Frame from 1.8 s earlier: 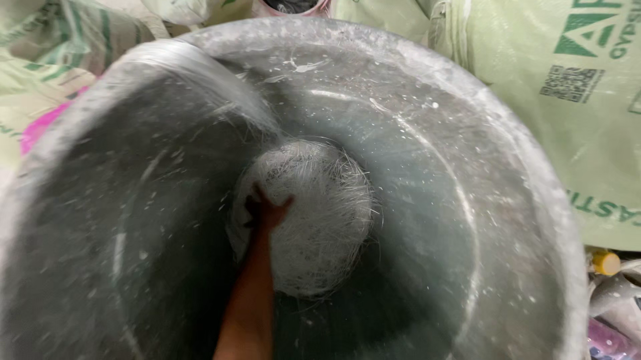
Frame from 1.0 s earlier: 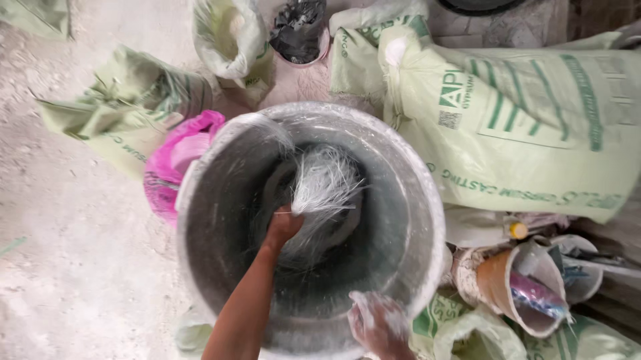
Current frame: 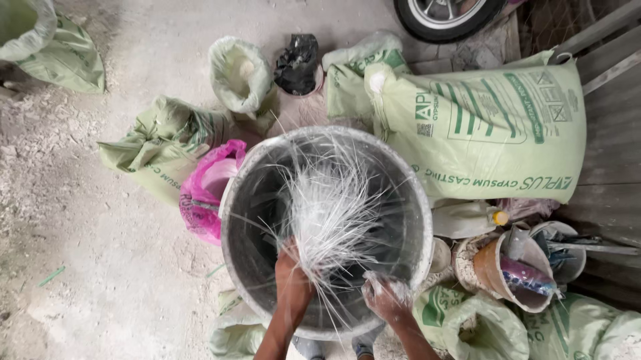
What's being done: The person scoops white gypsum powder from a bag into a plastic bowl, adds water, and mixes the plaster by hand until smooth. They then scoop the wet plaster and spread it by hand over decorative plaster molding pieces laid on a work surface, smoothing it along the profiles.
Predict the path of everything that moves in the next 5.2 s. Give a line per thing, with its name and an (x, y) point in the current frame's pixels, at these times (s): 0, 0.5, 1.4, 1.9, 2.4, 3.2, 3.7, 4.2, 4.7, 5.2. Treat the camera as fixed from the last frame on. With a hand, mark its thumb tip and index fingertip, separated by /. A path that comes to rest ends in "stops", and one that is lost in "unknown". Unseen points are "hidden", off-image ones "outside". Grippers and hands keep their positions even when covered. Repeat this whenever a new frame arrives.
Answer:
bunch of white fiberglass strands: (329, 220) (338, 233) (338, 240) (319, 236) (324, 211) (326, 197) (322, 182) (338, 190) (330, 229) (330, 229)
left hand: (317, 254)/(314, 237) (324, 264)/(313, 243) (317, 260)/(318, 252) (299, 259)/(307, 253) (326, 256)/(325, 244) (330, 230)/(327, 214) (329, 216)/(330, 205) (342, 174)/(341, 149) (365, 208)/(353, 181) outside
right hand: (368, 284)/(368, 274) (365, 289)/(369, 272) (374, 300)/(364, 287) (359, 286)/(355, 275) (396, 300)/(386, 293) (429, 310)/(418, 299) (444, 304)/(431, 290) (462, 323)/(447, 305) (492, 356)/(478, 336) outside

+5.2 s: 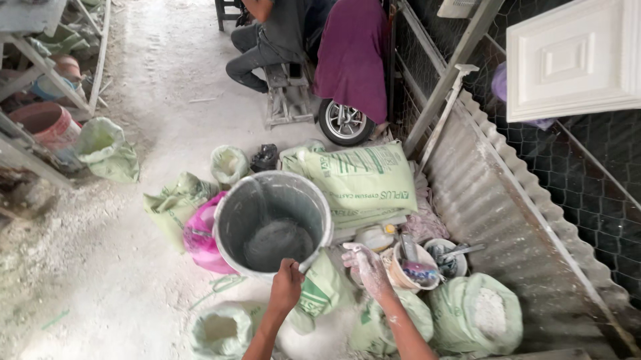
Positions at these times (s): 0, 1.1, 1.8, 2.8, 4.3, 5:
left hand: (295, 266)/(296, 267) outside outside outside stops
right hand: (359, 252)/(347, 247) outside outside outside outside outside

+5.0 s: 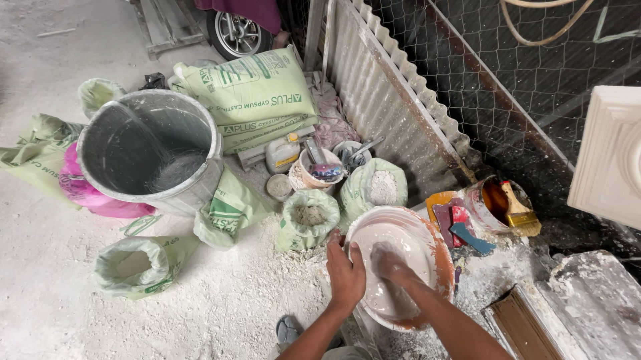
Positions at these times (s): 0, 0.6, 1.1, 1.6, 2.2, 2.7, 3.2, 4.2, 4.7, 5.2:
right hand: (376, 258)/(378, 256) (367, 264)/(370, 260) (383, 268)/(380, 270) (382, 256)/(375, 258) (377, 276)/(380, 263) (358, 271)/(367, 268) (370, 259)/(375, 260) (381, 280)/(379, 284) (380, 267)/(380, 265) (371, 270)/(369, 271)

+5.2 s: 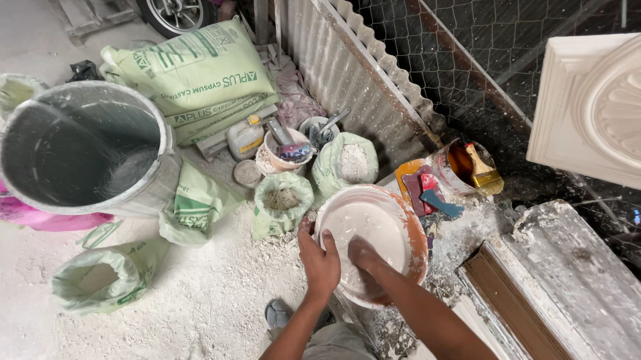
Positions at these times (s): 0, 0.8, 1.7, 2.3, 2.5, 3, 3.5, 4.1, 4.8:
left hand: (326, 232)/(307, 218) (325, 234)/(305, 219) (326, 235)/(306, 220) (327, 235)/(308, 221) (326, 235)/(308, 221) (320, 225)/(300, 215) (313, 217)/(289, 207) stops
right hand: (348, 245)/(346, 247) (344, 249)/(344, 244) (355, 245)/(355, 239) (358, 254)/(352, 258) (357, 243)/(351, 246) (337, 234)/(346, 231) (338, 213)/(344, 209) (343, 230)/(345, 226) (346, 229)/(344, 226)

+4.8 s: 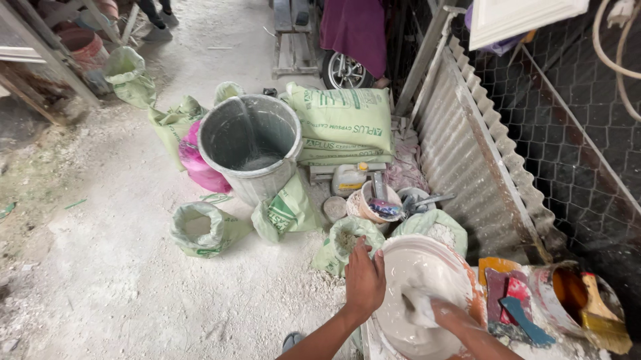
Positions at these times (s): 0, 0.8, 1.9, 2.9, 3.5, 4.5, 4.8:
left hand: (379, 253)/(364, 237) (379, 254)/(364, 238) (378, 256)/(362, 240) (386, 260)/(370, 243) (390, 266)/(375, 250) (393, 273)/(378, 255) (394, 274)/(379, 256)
right hand: (407, 300)/(407, 298) (403, 283)/(402, 279) (409, 307)/(407, 298) (405, 300)/(407, 295) unknown

